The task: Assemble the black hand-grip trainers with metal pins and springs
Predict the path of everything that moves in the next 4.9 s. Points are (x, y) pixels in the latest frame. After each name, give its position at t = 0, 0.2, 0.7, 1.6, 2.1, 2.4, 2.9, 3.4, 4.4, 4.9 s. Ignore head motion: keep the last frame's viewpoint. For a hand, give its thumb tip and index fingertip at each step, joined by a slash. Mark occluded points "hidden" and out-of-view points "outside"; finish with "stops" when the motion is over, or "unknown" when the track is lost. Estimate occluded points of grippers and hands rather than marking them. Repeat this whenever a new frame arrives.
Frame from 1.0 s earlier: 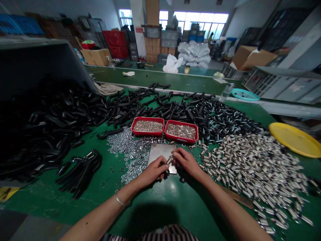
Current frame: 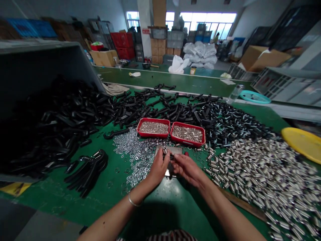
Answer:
black grip handle with adjuster head: (170, 167) (170, 169) (171, 166) (173, 162) (169, 164) (170, 164) (166, 163) (171, 165) (168, 163) (166, 160)
silver coil spring: (165, 151) (166, 152) (166, 150) (168, 147) (169, 148) (172, 156) (170, 154) (173, 156) stops
right hand: (174, 155)/(173, 158) (175, 159)/(174, 161) (184, 162)/(180, 155) (184, 155)/(185, 151) (178, 159)/(178, 161) (180, 156)/(176, 171) (175, 163)/(177, 167) (180, 160)/(175, 172) (180, 169)/(181, 171) (209, 187)/(207, 185)

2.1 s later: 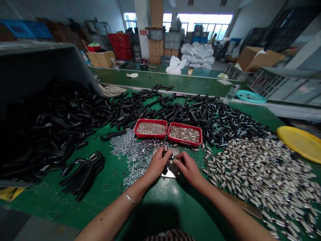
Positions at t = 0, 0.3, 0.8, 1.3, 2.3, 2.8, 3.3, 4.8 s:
silver coil spring: (166, 149) (169, 157) (167, 155) (170, 157) (173, 155) stops
wooden-handled hammer: (225, 195) (225, 195) (225, 195) (225, 195) (225, 195) (224, 193) (223, 186) (202, 171)
left hand: (172, 151)/(171, 153) (173, 157)/(172, 158) (171, 156)/(172, 157) (173, 157)/(173, 158) (174, 157)/(172, 158) (178, 134)/(178, 135) (170, 140)/(171, 140) (173, 166)/(163, 147)
right hand: (175, 160)/(175, 162) (177, 157)/(173, 172) (172, 164)/(174, 168) (177, 161)/(172, 173) (177, 170)/(178, 172) (206, 187)/(204, 185) (207, 180)/(206, 177) (186, 161)/(183, 157)

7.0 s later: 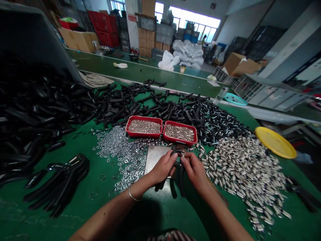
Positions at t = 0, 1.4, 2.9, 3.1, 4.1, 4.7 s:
black grip handle with adjuster head: (180, 174) (162, 165) (161, 166) (161, 165) (164, 163) (164, 164)
curved black grip handle: (167, 169) (156, 157) (160, 154) (160, 154) (163, 153) (160, 157)
silver coil spring: (183, 155) (168, 156) (170, 157) (169, 156) stops
wooden-handled hammer: (207, 181) (207, 181) (207, 181) (207, 181) (203, 169) (203, 170)
left hand: (177, 154)/(180, 156) (173, 134)/(173, 135) (163, 154)/(162, 156) (163, 155)/(162, 156) (164, 156)/(163, 157) (164, 167)/(160, 147)
right hand: (182, 159)/(183, 160) (181, 132)/(182, 132) (174, 152)/(174, 154) (173, 151)/(174, 153) (190, 161)/(189, 160) (188, 166)/(185, 162)

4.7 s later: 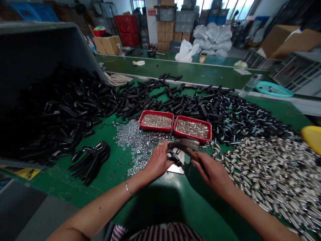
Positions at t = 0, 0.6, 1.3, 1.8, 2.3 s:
curved black grip handle: (169, 151) (181, 162) (177, 159) (177, 160) (176, 162)
silver coil spring: (177, 150) (176, 148) (171, 145) (170, 145) hidden
wooden-handled hammer: (211, 169) (245, 174) stops
red-handled awl: (192, 163) (192, 163) (202, 141) (181, 139) (173, 141)
left hand: (172, 162)/(169, 142) (170, 151)/(166, 139) (170, 157)/(168, 149) stops
right hand: (195, 163)/(193, 159) (226, 161)/(226, 158) (198, 142)/(198, 139) (180, 139)/(182, 140) (169, 144)/(174, 142)

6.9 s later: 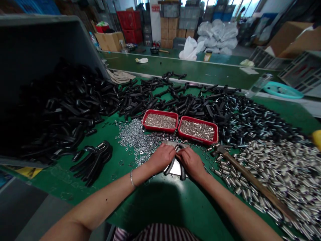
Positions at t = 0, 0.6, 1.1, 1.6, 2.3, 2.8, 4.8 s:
black grip handle with adjuster head: (171, 164) (171, 165) (172, 161) (172, 161) (172, 161) (172, 161) (93, 161)
curved black grip handle: (182, 166) (182, 164) (183, 164) (183, 164) (183, 164) (183, 164) (104, 159)
silver coil spring: hidden hidden (176, 148) (176, 148) (176, 148) (176, 148) (102, 142)
wooden-handled hammer: (252, 181) (253, 183) (277, 177) (215, 171) (215, 182) (219, 185) hidden
left hand: (174, 154)/(174, 155) (176, 155)/(174, 156) (158, 122)/(158, 122) (159, 120)/(159, 121) (180, 141)/(180, 142) (180, 143)/(180, 145) (99, 161)/(97, 156)
right hand: (177, 156)/(177, 157) (223, 163)/(219, 158) (253, 162)/(255, 162) (200, 163)/(197, 160) (206, 163)/(206, 170) (207, 167)/(205, 173) unknown

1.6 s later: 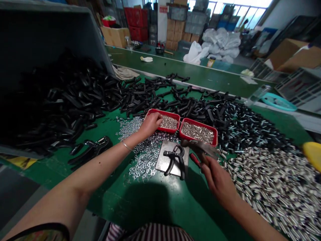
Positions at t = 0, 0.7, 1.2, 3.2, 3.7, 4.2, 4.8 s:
black grip handle with adjuster head: (171, 162) (171, 162) (171, 162) (95, 155) (73, 155) stops
curved black grip handle: (182, 164) (182, 164) (182, 164) (105, 154) (87, 159) stops
silver coil spring: (175, 149) (175, 149) (175, 149) (103, 137) (88, 143) stops
wooden-handled hammer: (217, 173) (215, 183) (219, 186) hidden (254, 193) stops
left hand: (161, 120)/(162, 121) (180, 142)/(180, 143) (180, 144)/(180, 146) (100, 156)/(98, 151) (126, 156)/(128, 153) (133, 156)/(138, 153) (160, 157)/(162, 156)
right hand: (200, 165)/(197, 161) (205, 165)/(204, 172) (206, 169)/(203, 175) unknown

